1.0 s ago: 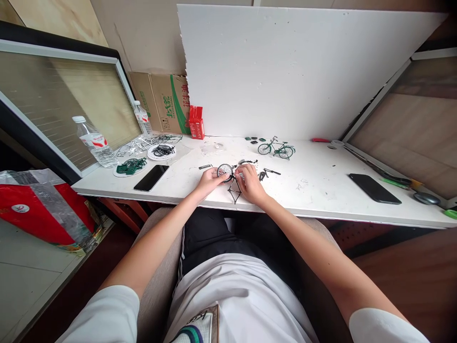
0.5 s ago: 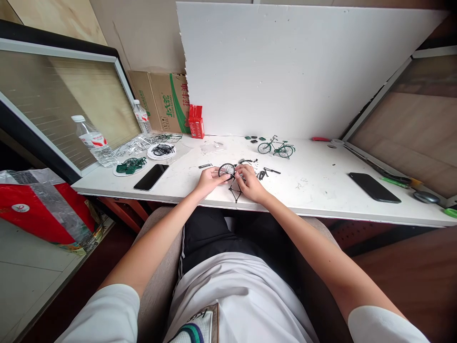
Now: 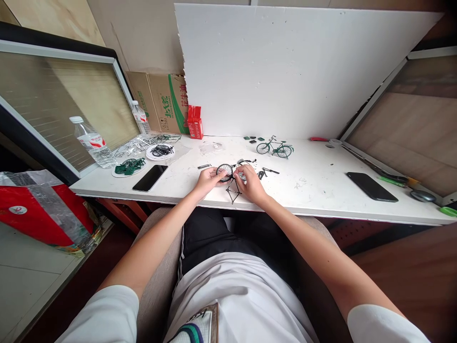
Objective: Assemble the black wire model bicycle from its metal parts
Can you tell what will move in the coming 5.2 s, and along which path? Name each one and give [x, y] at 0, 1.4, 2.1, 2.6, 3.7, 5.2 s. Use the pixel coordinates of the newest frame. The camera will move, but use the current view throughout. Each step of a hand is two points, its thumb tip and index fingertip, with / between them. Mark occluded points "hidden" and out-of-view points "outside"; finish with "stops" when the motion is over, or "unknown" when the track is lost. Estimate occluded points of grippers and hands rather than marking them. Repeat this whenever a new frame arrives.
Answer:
right hand: [236, 175]/[235, 176] [240, 173]/[236, 171] [239, 174]/[238, 174] [239, 176]/[236, 173] [237, 179]/[234, 174] [236, 184]/[229, 179]

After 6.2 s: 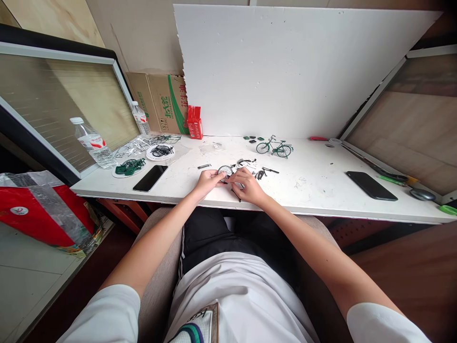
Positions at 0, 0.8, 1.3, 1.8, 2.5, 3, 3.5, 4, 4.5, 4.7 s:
black wire model bicycle frame with front wheel: [231, 177] [231, 177] [231, 178] [231, 178] [230, 178] [226, 168] [230, 163] stops
left hand: [228, 173]/[228, 175] [228, 174]/[228, 176] [228, 173]/[227, 176] [229, 174]/[227, 177] [228, 173]/[226, 177] [220, 166]/[219, 168] [227, 168]/[226, 168] [232, 174]/[229, 169] stops
right hand: [234, 185]/[225, 184] [231, 184]/[226, 184] [232, 181]/[227, 183] [231, 183]/[227, 183] [231, 182]/[228, 182] [232, 177]/[233, 184] [237, 170]/[230, 176] [237, 170]/[235, 170] [234, 172]/[233, 170] [232, 174]/[232, 171]

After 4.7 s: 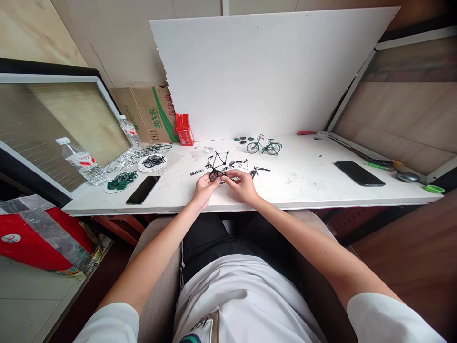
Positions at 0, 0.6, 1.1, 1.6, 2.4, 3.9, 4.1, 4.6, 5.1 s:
right hand: [223, 177]/[223, 174] [222, 179]/[225, 180] [222, 179]/[225, 181] [222, 179]/[224, 179] [222, 180]/[226, 183] [222, 181]/[226, 183] [222, 180]/[226, 182] [227, 176]/[221, 174] [223, 179]/[220, 177]

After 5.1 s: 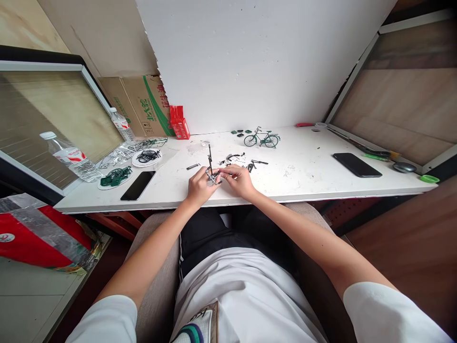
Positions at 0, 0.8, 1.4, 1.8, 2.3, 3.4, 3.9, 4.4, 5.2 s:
black wire model bicycle frame with front wheel: [211, 170] [216, 175] [220, 171] [218, 174] [216, 177] [214, 186] [217, 179] [203, 174] [202, 191]
left hand: [218, 177]/[218, 170] [219, 180]/[217, 177] [226, 178]/[224, 172] [219, 174]/[221, 165] [224, 173]/[221, 160] [225, 179]/[220, 172] [226, 175]/[221, 171] [219, 166]/[216, 161] [229, 184]/[231, 173]
right hand: [220, 173]/[217, 171] [219, 176]/[217, 178] [223, 169]/[221, 170] [223, 170]/[219, 166] [222, 168]/[220, 162] [219, 178]/[226, 177] [223, 166]/[228, 170] [219, 170]/[216, 159] [221, 195]/[225, 177]

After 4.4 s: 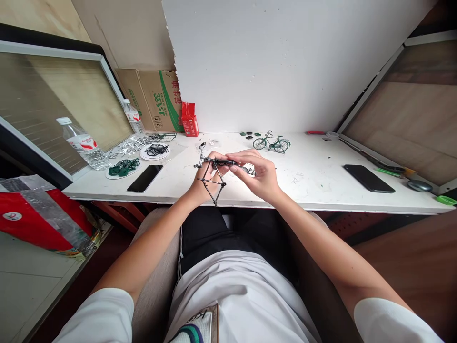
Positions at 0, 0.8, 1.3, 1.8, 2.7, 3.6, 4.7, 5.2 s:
black wire model bicycle frame with front wheel: [214, 172] [217, 190] [236, 182] [237, 181] [235, 178] [230, 167] [221, 164] [223, 165]
left hand: [231, 166]/[227, 161] [247, 186]/[246, 175] [242, 178]/[247, 156] [238, 177]/[248, 150] [243, 174]/[246, 149] [235, 177]/[235, 174] [214, 168]/[212, 166] [215, 169]/[215, 167]
right hand: [231, 170]/[229, 159] [235, 196]/[243, 178] [246, 171]/[259, 150] [241, 170]/[242, 167] [240, 166]/[241, 165] [235, 161]/[239, 158] [256, 160]/[253, 161] [247, 161]/[245, 162]

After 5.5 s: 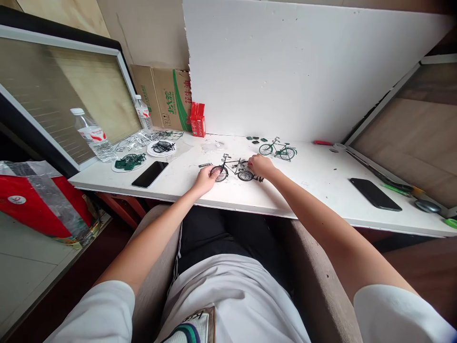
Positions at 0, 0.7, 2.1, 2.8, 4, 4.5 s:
left hand: [222, 170]/[221, 171] [222, 170]/[222, 170] [224, 168]/[224, 173] [229, 169]/[228, 176] stops
right hand: [250, 165]/[251, 167] [252, 165]/[252, 167] [236, 170]/[236, 170] [230, 176]/[229, 176] stops

